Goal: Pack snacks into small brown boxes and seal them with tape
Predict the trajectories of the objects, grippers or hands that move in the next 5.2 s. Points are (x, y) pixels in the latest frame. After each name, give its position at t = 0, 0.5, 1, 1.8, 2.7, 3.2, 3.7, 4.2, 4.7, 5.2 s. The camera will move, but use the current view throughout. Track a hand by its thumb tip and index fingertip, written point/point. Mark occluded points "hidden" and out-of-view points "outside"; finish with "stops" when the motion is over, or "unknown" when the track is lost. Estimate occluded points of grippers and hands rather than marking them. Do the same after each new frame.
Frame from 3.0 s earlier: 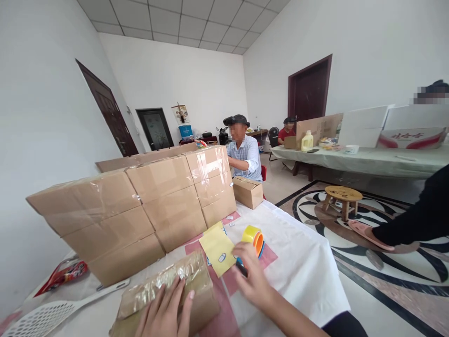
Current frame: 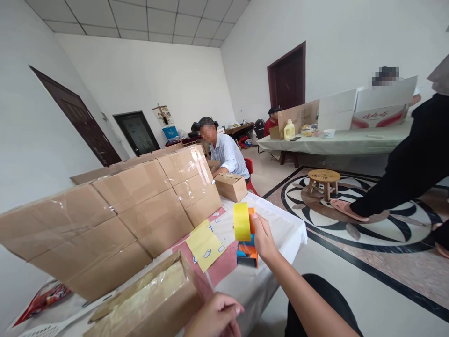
tape dispenser with yellow roll: (244, 233) (234, 263) (240, 241) (223, 235) (235, 229) (243, 233) (242, 243) (236, 247) (243, 230) (240, 244)
left hand: (242, 297)/(242, 306) (237, 265)/(218, 223) (239, 260)/(239, 251) (221, 257)/(221, 257) (232, 279)/(229, 289) (244, 291)/(239, 281) (247, 276)/(247, 281) (245, 282)/(247, 285) (232, 278)/(234, 291) (232, 274)/(233, 281)
right hand: (253, 213)/(247, 226) (233, 239)/(220, 246) (235, 225)/(233, 232) (216, 232)/(220, 234) (227, 220)/(230, 223) (235, 220)/(237, 222) (239, 215)/(239, 223) (234, 215)/(230, 227) (243, 222)/(242, 222) (248, 217)/(242, 226)

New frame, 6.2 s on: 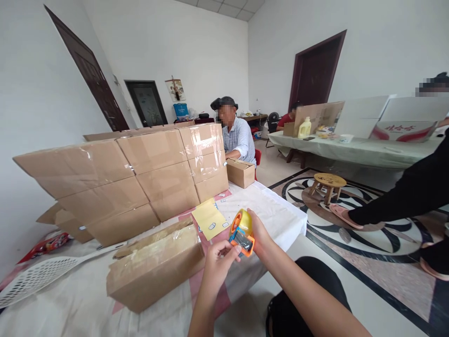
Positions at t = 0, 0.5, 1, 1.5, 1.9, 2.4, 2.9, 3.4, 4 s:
tape dispenser with yellow roll: (243, 232) (246, 229) (244, 226) (248, 225) (249, 225) (259, 215) (248, 213) stops
strip of clear tape: hidden hidden hidden hidden hidden (231, 246) (221, 241) (212, 232) (208, 234)
left hand: (240, 245)/(238, 257) (240, 246)/(242, 258) (239, 245)/(234, 262) (245, 250)/(241, 257) (246, 251)/(243, 259) (234, 240)/(234, 256) (222, 240)/(222, 237) (210, 240)/(210, 233) (206, 241)/(203, 232)
right hand: (246, 209)/(242, 217) (251, 201)/(245, 211) (254, 199)/(248, 209) (257, 197)/(253, 206) (258, 196)/(252, 207) (266, 189)/(261, 198) (242, 199)/(244, 204) (244, 203)/(251, 195) (213, 234)/(215, 241)

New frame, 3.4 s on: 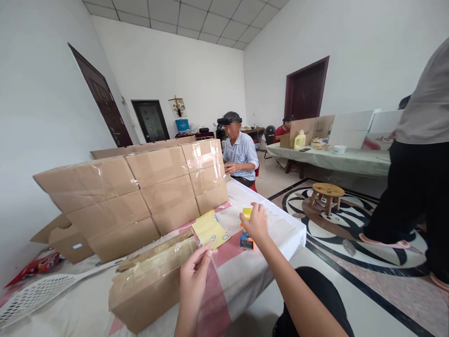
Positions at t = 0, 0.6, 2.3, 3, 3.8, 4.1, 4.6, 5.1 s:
small brown cardboard box: (153, 281) (153, 281) (163, 278) (160, 279) (149, 285) stops
strip of clear tape: (211, 243) (208, 245) (169, 244) hidden hidden hidden hidden hidden
small white and blue label sticker: hidden hidden hidden hidden hidden hidden (207, 232) (224, 233)
left hand: (210, 251)/(209, 245) (206, 252)/(203, 243) (168, 276)/(173, 263) (165, 288)/(165, 266) (154, 296)/(151, 274) (154, 296)/(151, 274) (209, 245)/(210, 239) (222, 238)/(223, 236)
right hand: (242, 214)/(249, 206) (212, 244)/(214, 251) unknown

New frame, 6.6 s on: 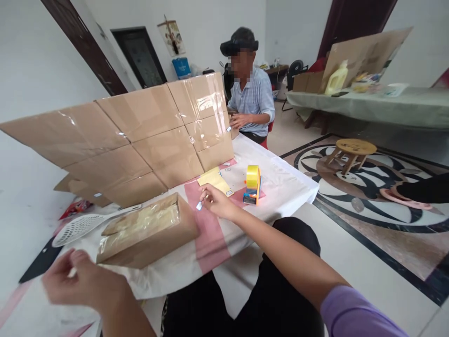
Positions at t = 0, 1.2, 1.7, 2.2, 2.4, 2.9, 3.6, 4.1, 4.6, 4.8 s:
small brown cardboard box: (148, 232) (148, 231) (146, 233) (145, 234) (144, 235) (144, 233) (144, 234) (143, 234) (150, 234) (207, 177)
small white and blue label sticker: (199, 206) (190, 215) (186, 217) (187, 214) (186, 213) (189, 215) (186, 213) (186, 215) (193, 213) hidden
left hand: (90, 255)/(78, 247) (105, 249)/(106, 243) unknown
right hand: (204, 202)/(200, 192) (187, 220)/(184, 208) (184, 222)/(185, 209) (182, 218)/(186, 207) (182, 216)/(186, 206) (187, 217)/(186, 205) (186, 213)/(189, 203) (187, 230)/(184, 195) (186, 241)/(190, 184) (225, 186)/(248, 146)

